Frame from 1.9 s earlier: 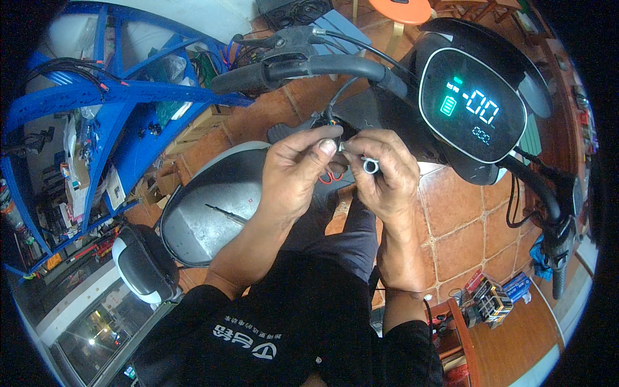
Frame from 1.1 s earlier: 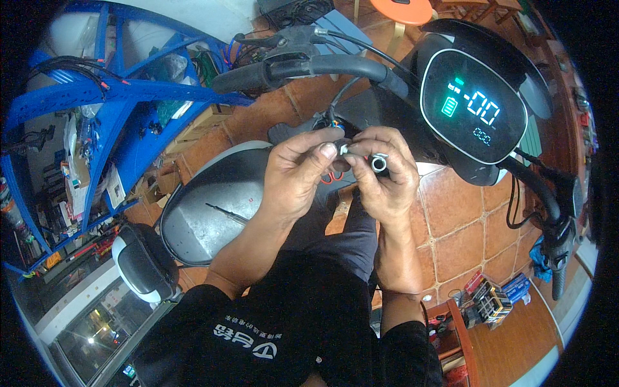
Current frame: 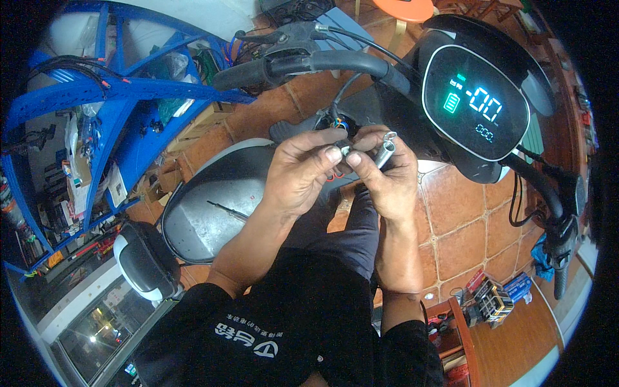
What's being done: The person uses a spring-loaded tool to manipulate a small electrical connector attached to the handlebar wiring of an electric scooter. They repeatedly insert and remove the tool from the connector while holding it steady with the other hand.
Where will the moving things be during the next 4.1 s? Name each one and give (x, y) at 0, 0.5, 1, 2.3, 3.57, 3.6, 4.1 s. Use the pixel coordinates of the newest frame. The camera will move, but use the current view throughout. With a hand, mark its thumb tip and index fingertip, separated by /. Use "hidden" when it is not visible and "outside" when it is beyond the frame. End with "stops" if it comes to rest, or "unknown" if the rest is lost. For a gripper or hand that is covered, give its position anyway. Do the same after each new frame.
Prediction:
metal coil spring tool: (384, 154) (388, 157) (385, 159) (398, 184) stops
right hand: (348, 158)/(356, 150) (349, 159)/(356, 155) (346, 160)/(357, 150) (371, 172)/(386, 166) (367, 171)/(383, 168) stops

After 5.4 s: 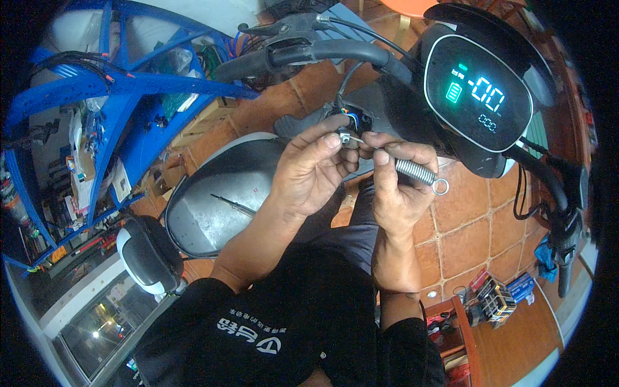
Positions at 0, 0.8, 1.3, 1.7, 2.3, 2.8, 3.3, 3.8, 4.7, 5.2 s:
metal coil spring tool: (405, 167) (412, 151) (397, 131) (399, 131) (400, 130) (395, 139) (391, 148) (385, 144) (406, 186) (389, 184)
right hand: (379, 155)/(392, 152) (382, 150)/(384, 138) (356, 136)/(365, 131) stops

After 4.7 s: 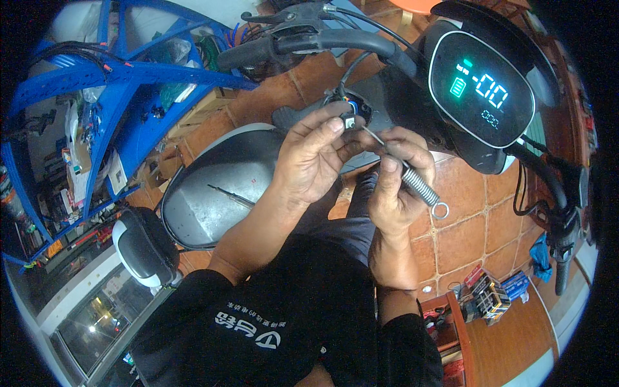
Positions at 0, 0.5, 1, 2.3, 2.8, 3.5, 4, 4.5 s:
metal coil spring tool: (411, 178) (394, 176) (395, 175) (409, 151) (408, 155) (403, 169) (404, 175) (401, 152)
right hand: (385, 156)/(392, 146) (366, 149)/(376, 145) (366, 148)/(378, 145) (378, 137)/(385, 131) (378, 140)/(387, 134) (374, 145)/(384, 141) (374, 145)/(385, 144) (369, 131)/(379, 118)

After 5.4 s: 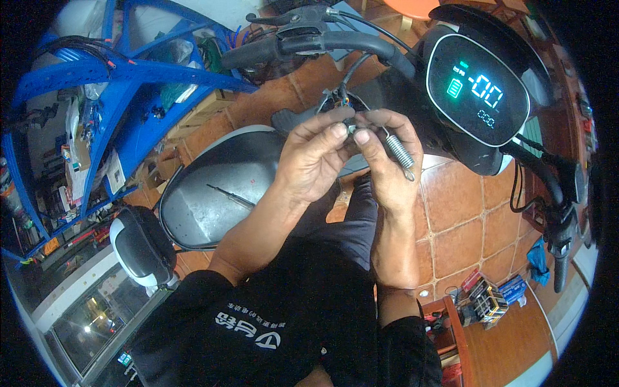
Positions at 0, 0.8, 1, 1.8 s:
metal coil spring tool: (396, 148) (392, 151) (393, 152) (410, 163)
right hand: (360, 130)/(369, 117) (355, 136)/(365, 122) (357, 136)/(367, 121) (390, 143)/(391, 130)

